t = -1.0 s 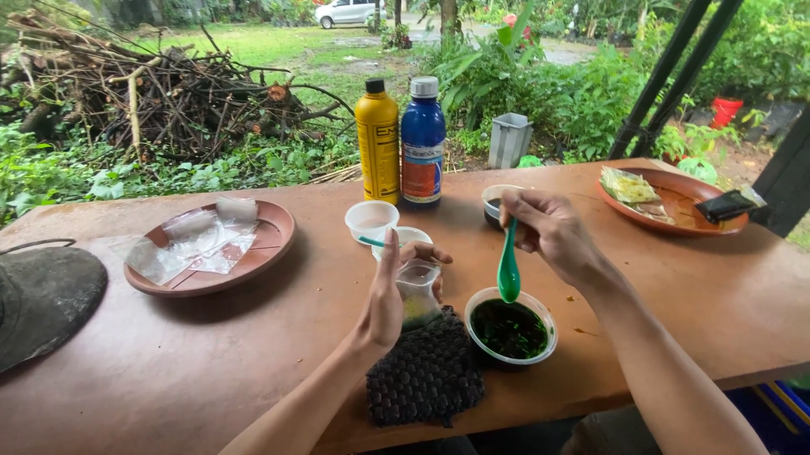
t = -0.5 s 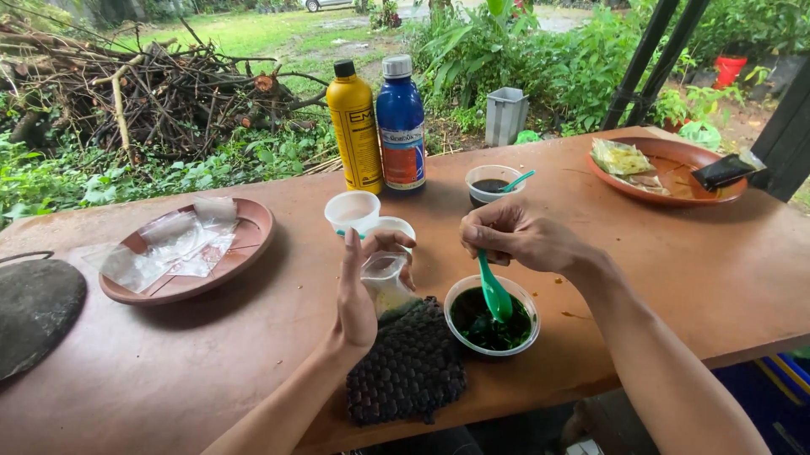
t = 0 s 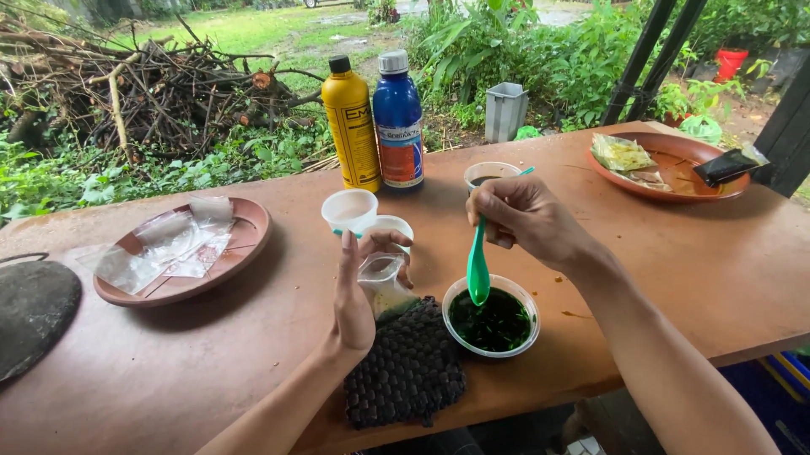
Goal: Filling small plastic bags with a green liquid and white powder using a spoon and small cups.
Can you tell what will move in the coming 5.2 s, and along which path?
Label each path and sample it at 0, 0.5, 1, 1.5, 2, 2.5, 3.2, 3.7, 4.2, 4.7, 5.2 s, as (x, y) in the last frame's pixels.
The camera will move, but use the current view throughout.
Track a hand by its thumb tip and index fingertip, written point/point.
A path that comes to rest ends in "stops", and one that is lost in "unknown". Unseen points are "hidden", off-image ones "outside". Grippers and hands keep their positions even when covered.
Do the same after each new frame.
green plastic spoon: (477, 263) (473, 270) (460, 269) (487, 276) (484, 262) (475, 290) (478, 263) (483, 265) (480, 267) (485, 260) (474, 265)
left hand: (343, 236)/(410, 243) (358, 219)/(416, 227) (340, 228)/(406, 235) (343, 232)/(406, 238) (343, 232)/(405, 239) (342, 232)/(406, 238) (349, 234)/(408, 245) stops
right hand: (477, 195)/(474, 223) (446, 216)/(457, 237) (466, 213)/(470, 240) (478, 218)/(481, 246) (498, 195)/(493, 224) (485, 225)/(482, 255) (472, 204)/(473, 231) (493, 200)/(488, 224) (473, 208)/(472, 233) (480, 194)/(482, 224) (466, 206)/(469, 231)

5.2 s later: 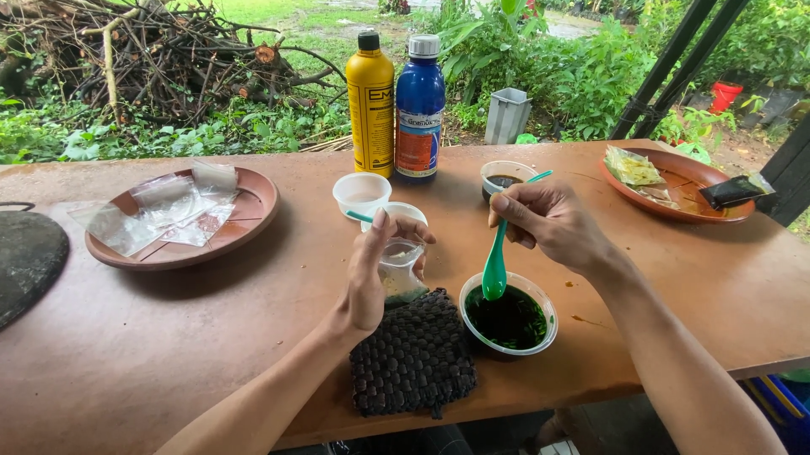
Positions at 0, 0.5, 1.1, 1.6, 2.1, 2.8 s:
green plastic spoon: (495, 260) (498, 276) (503, 242) (484, 212) (443, 221) (504, 284)
small clear plastic bag: (402, 270) (404, 271) (410, 276) (425, 278) (427, 285) (418, 272)
left hand: (378, 215)/(434, 238) (380, 215)/(436, 241) (383, 210)/(441, 248) (392, 216)/(446, 220) (400, 229)/(436, 206) (374, 209)/(427, 201)
right hand: (494, 199)/(493, 226) (480, 219)/(480, 243) (493, 192)/(491, 212) (489, 162)/(497, 187) (455, 151)/(457, 192) (500, 227)/(501, 254)

